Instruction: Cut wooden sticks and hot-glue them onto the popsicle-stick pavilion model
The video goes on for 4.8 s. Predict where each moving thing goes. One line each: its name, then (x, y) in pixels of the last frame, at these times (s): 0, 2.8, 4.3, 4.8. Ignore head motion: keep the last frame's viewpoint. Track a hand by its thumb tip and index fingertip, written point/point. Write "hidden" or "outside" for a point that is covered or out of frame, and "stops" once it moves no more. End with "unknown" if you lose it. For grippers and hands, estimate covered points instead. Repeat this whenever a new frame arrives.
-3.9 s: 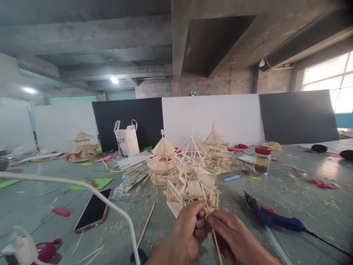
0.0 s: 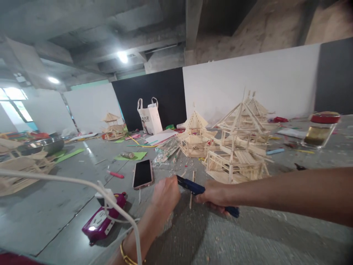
left hand: (171, 186)/(176, 185) (200, 156)/(201, 156) (211, 154)/(213, 152) (199, 150)/(201, 150)

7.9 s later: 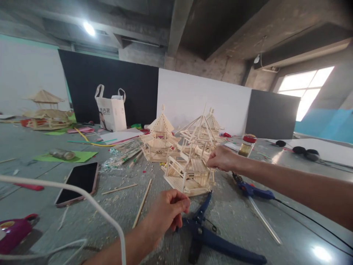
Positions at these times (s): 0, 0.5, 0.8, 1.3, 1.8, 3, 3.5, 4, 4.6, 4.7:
short wooden stick piece: (208, 162) (206, 161) (205, 161) (204, 162) (204, 162) (211, 206) (147, 188) (163, 198) (192, 192) (192, 189)
left hand: (192, 198)/(189, 207) (189, 200)/(187, 207) (189, 200)/(186, 207) (190, 203)/(186, 211) (192, 203)/(188, 211) (193, 203)/(194, 211) (154, 178)/(151, 189) (170, 182)/(168, 189) (195, 184)/(191, 197) (194, 177)/(189, 190)
right hand: (208, 165)/(212, 167) (205, 164)/(211, 167) (206, 165)/(211, 167) (204, 165)/(208, 165) (204, 165)/(208, 165) (209, 198)/(215, 208) (181, 226)/(178, 236) (191, 220)/(186, 225) (194, 191)/(195, 201) (197, 192)/(200, 205)

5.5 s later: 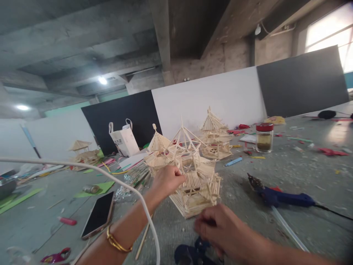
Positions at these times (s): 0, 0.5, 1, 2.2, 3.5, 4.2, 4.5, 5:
short wooden stick piece: (185, 179) (185, 183) (183, 183) (184, 183) (185, 184) (184, 184) (184, 186) (160, 252)
left hand: (183, 178)/(181, 183) (183, 179)/(182, 185) (184, 176)/(180, 175) (184, 179)/(181, 179) (185, 179)/(184, 181) (185, 179)/(183, 182) (185, 179)/(184, 181) (149, 215)/(147, 220)
right hand: (196, 230)/(199, 241) (184, 190)/(187, 196) (185, 190)/(186, 196) (185, 188)/(185, 196) (187, 189)/(186, 196) (186, 188)/(188, 197) (184, 189)/(187, 197) outside

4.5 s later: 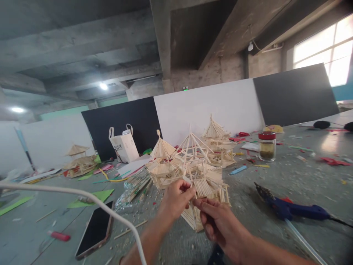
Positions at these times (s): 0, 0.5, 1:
short wooden stick piece: (194, 196) outside (163, 258)
left hand: (195, 188)/(192, 190) (155, 229)/(153, 235) (147, 242)/(149, 247)
right hand: (195, 200)/(198, 208) outside outside

